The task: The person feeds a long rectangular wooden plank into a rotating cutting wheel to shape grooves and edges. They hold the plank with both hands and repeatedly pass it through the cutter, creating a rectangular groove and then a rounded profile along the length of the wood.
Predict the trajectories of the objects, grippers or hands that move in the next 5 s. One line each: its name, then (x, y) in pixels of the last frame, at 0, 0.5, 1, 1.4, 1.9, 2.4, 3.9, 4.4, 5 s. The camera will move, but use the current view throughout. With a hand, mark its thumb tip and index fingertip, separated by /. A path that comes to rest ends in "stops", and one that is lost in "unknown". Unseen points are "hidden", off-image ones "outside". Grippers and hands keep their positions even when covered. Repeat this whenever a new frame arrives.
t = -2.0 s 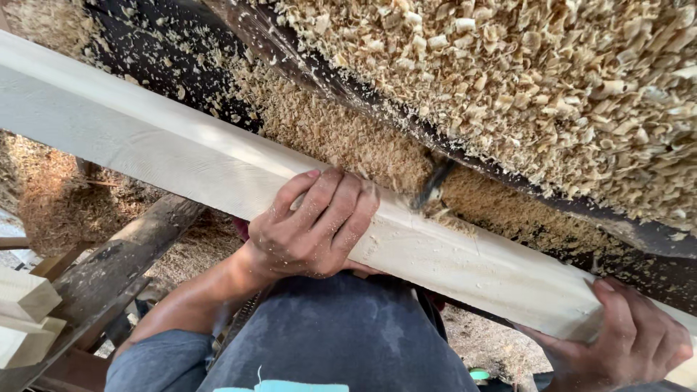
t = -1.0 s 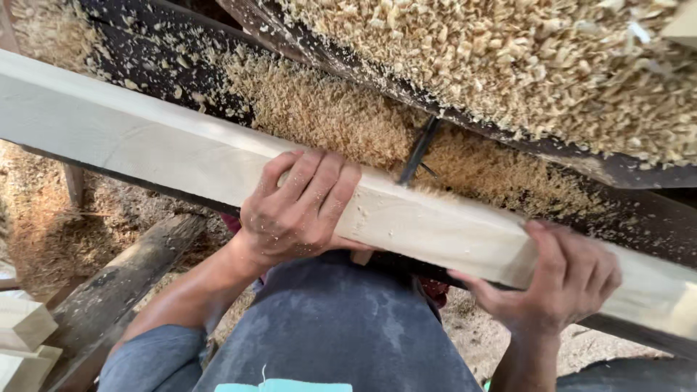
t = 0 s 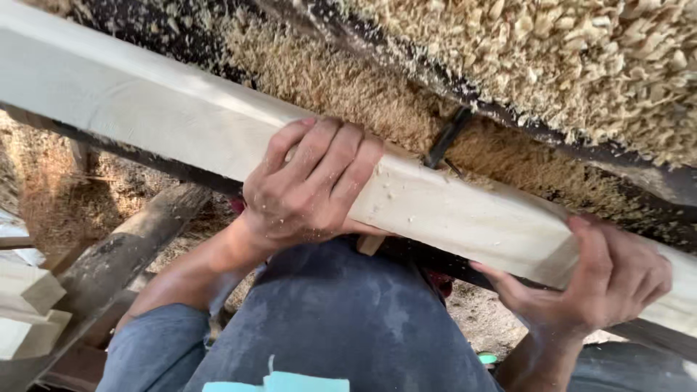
long pale wooden plank: (383, 198) (384, 221) (382, 194) (395, 201) (382, 195) (357, 184) (369, 192) (363, 187) (396, 201)
left hand: (394, 228)/(359, 149) (396, 239)/(366, 150) (403, 220)/(369, 136) (406, 221)/(377, 140) (384, 222)/(353, 143) (362, 205)/(326, 127) (390, 201)/(352, 106) (356, 213)/(315, 136) (397, 225)/(373, 141)
right hand: (481, 271)/(567, 240) (464, 253)/(549, 229) (473, 261)/(555, 233) (484, 259)/(576, 231) (471, 256)/(551, 228) (439, 244)/(523, 214) (447, 227)/(537, 193) (451, 255)/(536, 225) (483, 250)/(567, 225)

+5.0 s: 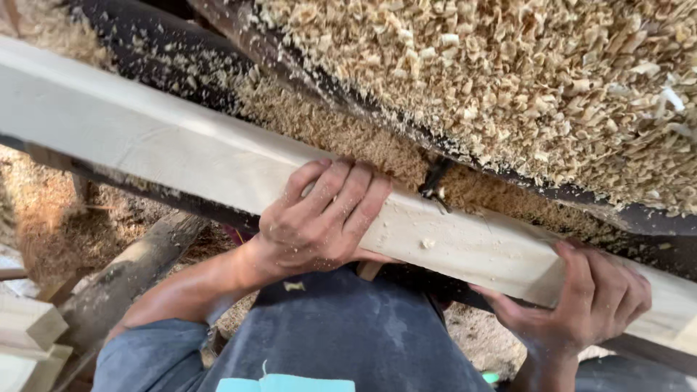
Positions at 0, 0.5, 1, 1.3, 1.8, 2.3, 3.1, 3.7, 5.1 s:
long pale wooden plank: (392, 229) (356, 204) (354, 206) (396, 211) (380, 245) (287, 249) (341, 243) (337, 228) (341, 212)
left hand: (393, 254)/(369, 175) (358, 238)/(328, 156) (349, 224)/(317, 147) (400, 247)/(374, 166) (383, 292)/(357, 209) (296, 266)/(243, 249) (319, 227)/(309, 200) (337, 253)/(312, 178) (313, 183)/(318, 170)
right hand: (477, 273)/(556, 249) (433, 262)/(515, 234) (438, 254)/(518, 224) (476, 267)/(559, 240) (486, 321)/(569, 287) (503, 341)/(582, 351) (526, 331)/(565, 309) (557, 297)/(558, 291) (567, 276)/(565, 267)

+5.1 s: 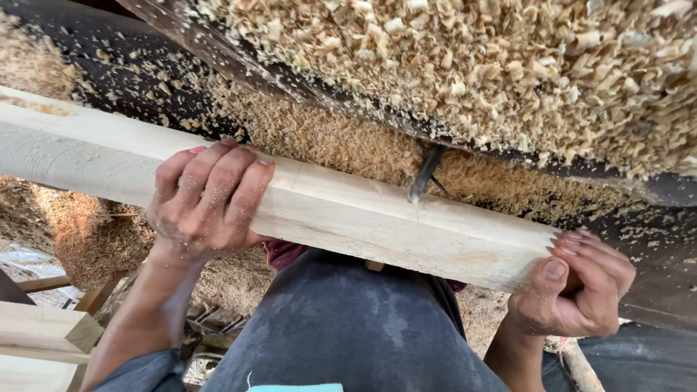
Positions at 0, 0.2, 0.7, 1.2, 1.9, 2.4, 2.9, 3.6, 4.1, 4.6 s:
long pale wooden plank: (294, 203) (292, 204) (289, 201) (287, 220) (290, 208) (292, 198) (289, 207) (295, 207) (293, 201) (294, 224)
left hand: (262, 174)/(266, 159) (263, 175)/(265, 158) (257, 171)/(261, 154) (298, 224)/(257, 169) (271, 189)/(269, 161) (266, 180)/(266, 153) (290, 205)/(262, 162) (270, 188)/(271, 160) (265, 181)/(268, 155) (301, 223)/(269, 173)
right hand: (556, 259)/(560, 249) (557, 259)/(560, 248) (569, 250)/(568, 239) (553, 266)/(556, 257) (553, 259)/(556, 252) (563, 254)/(566, 244) (561, 262)/(564, 250) (559, 265)/(561, 254) (573, 260)/(575, 249) (562, 271)/(564, 262)

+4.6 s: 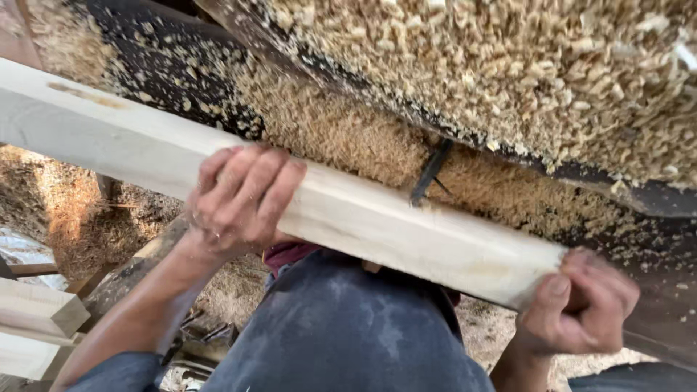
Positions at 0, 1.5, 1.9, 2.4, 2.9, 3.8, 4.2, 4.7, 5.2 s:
long pale wooden plank: (314, 207) (314, 207) (319, 208) (323, 194) (315, 205) (328, 206) (331, 201) (323, 207) (329, 196)
left hand: (321, 206)/(295, 155) (328, 212)/(297, 153) (312, 184)/(306, 156) (310, 176)/(306, 143) (318, 192)/(299, 157) (308, 167)/(311, 152) (305, 164)/(309, 147) (316, 170)/(307, 148) (312, 173)/(314, 144)
right hand: (570, 268)/(570, 262) (575, 266)/(577, 263) (572, 271)/(575, 263) (587, 261)/(589, 255) (600, 271)/(602, 263) (583, 284)/(579, 276) (593, 273)/(591, 264) (581, 277)/(580, 270) (575, 272)/(578, 266)

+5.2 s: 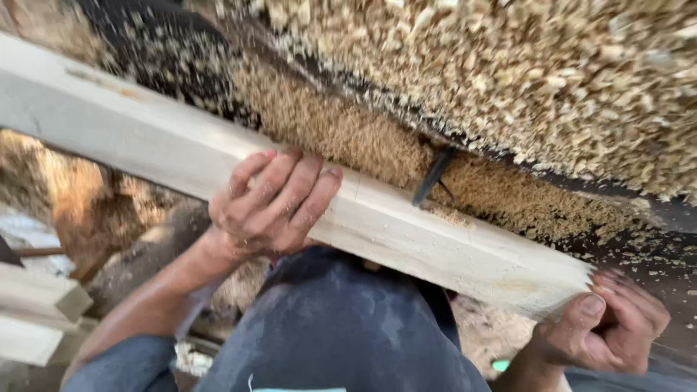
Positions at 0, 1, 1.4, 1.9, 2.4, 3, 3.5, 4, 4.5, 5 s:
long pale wooden plank: (346, 213) (344, 210) (348, 227) (353, 223) (354, 221) (323, 220) (325, 207) (326, 210) (322, 215) (331, 217)
left hand: (332, 194)/(334, 164) (359, 230)/(330, 172) (332, 213)/(333, 184) (332, 195)/(337, 176) (337, 195)/(339, 166) (338, 253)/(306, 168) (337, 242)/(303, 157) (341, 243)/(302, 160) (334, 264)/(302, 184) (344, 243)/(312, 162)
right hand: (602, 297)/(603, 289) (631, 290)/(632, 281) (615, 311)/(612, 305) (624, 313)/(623, 302) (650, 297)/(646, 289) (615, 320)/(612, 311) (630, 311)/(624, 297) (648, 308)/(645, 295) (624, 322)/(618, 314) (603, 327)/(631, 300)

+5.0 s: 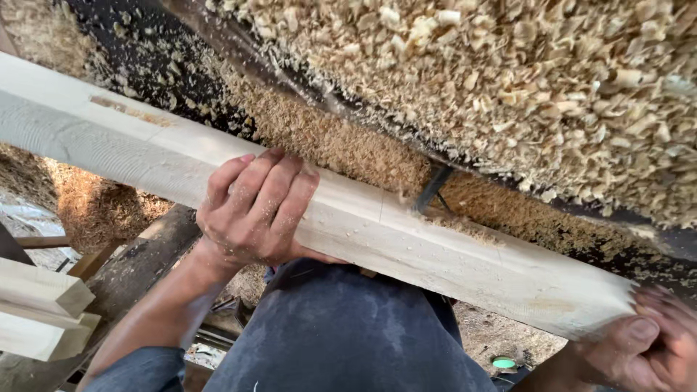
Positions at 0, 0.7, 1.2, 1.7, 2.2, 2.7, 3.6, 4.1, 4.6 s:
long pale wooden plank: (329, 218) (327, 209) (335, 227) (338, 221) (336, 214) (338, 220) (350, 215) (347, 220) (358, 225)
left hand: (341, 253)/(308, 166) (345, 265)/(301, 172) (344, 269)/(307, 176) (346, 256)/(312, 168) (346, 264)/(311, 172) (344, 275)/(314, 175) (354, 253)/(322, 166) (348, 282)/(314, 181) (350, 283)/(321, 177)
right hand: (607, 334)/(637, 308) (682, 321)/(684, 313) (655, 323)/(650, 314) (667, 333)/(655, 311) (686, 325)/(666, 313) (659, 333)/(652, 321) (689, 318)/(677, 308) (654, 328)/(651, 325) (652, 335)/(664, 323)

